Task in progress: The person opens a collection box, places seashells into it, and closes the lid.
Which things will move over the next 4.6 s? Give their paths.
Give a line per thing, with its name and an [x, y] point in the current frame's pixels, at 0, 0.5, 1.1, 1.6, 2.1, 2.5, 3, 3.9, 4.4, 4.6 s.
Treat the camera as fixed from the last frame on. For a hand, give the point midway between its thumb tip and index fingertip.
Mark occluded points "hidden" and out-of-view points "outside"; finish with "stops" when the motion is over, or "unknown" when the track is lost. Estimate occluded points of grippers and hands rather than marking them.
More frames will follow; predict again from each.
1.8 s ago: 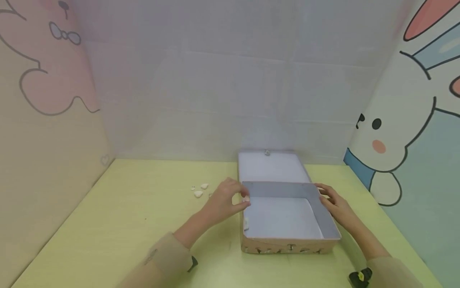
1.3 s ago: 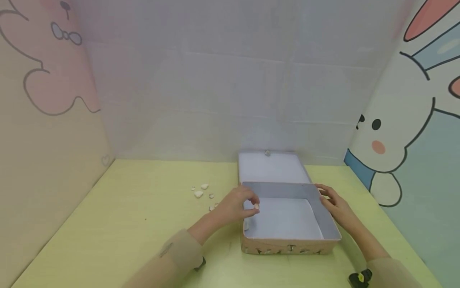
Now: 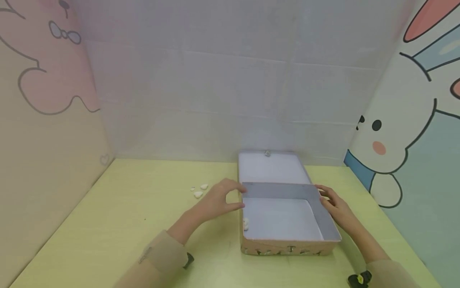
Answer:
small white seashell: [193, 189] [193, 189] [193, 189] [193, 189] [193, 191] [192, 190] [192, 189] [198, 180] [206, 177] [210, 177]
left hand: [243, 199] [222, 190] [202, 185] [192, 186] [191, 189] [191, 190] [191, 188] [198, 180] [206, 178] [209, 178]

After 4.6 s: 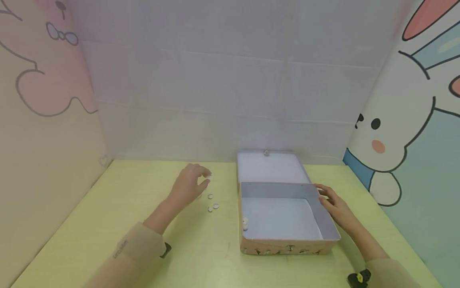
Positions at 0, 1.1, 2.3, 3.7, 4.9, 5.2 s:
small white seashell: [208, 178] [242, 200] [249, 224] stops
left hand: [208, 179] [241, 201] [249, 201] [202, 188] [198, 195] [199, 194]

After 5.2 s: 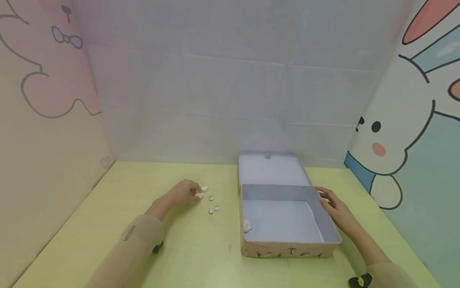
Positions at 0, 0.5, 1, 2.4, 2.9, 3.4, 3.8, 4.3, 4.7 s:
large white seashell: [199, 194] [201, 190] [206, 187] [239, 194] [250, 200] [253, 214] [255, 225] stops
left hand: [200, 196] [201, 192] [206, 189] [239, 196] [250, 201] [256, 203] [244, 196] [227, 182] [214, 176]

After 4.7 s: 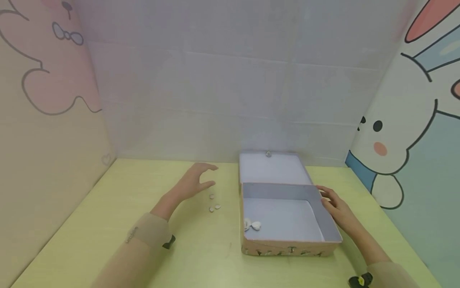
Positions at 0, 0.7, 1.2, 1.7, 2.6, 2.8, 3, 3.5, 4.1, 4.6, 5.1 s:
white oval seashell: [205, 187] [205, 187] [205, 185] [205, 185] [206, 185] [208, 183] [210, 182] [213, 178] [222, 177] [235, 183] [249, 194]
left hand: [215, 176] [206, 180] [205, 184] [206, 186] [206, 185] [208, 184] [209, 183] [214, 179] [223, 178] [236, 185] [250, 196]

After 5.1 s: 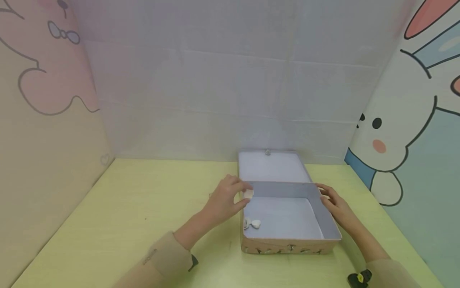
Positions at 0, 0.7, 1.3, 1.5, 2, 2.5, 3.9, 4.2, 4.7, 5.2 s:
white oval seashell: [249, 194] [259, 200] [247, 212] stops
left hand: [250, 195] [260, 201] [254, 195] [248, 194] [231, 186] [218, 185] [212, 195] [212, 196] [212, 196] [214, 192]

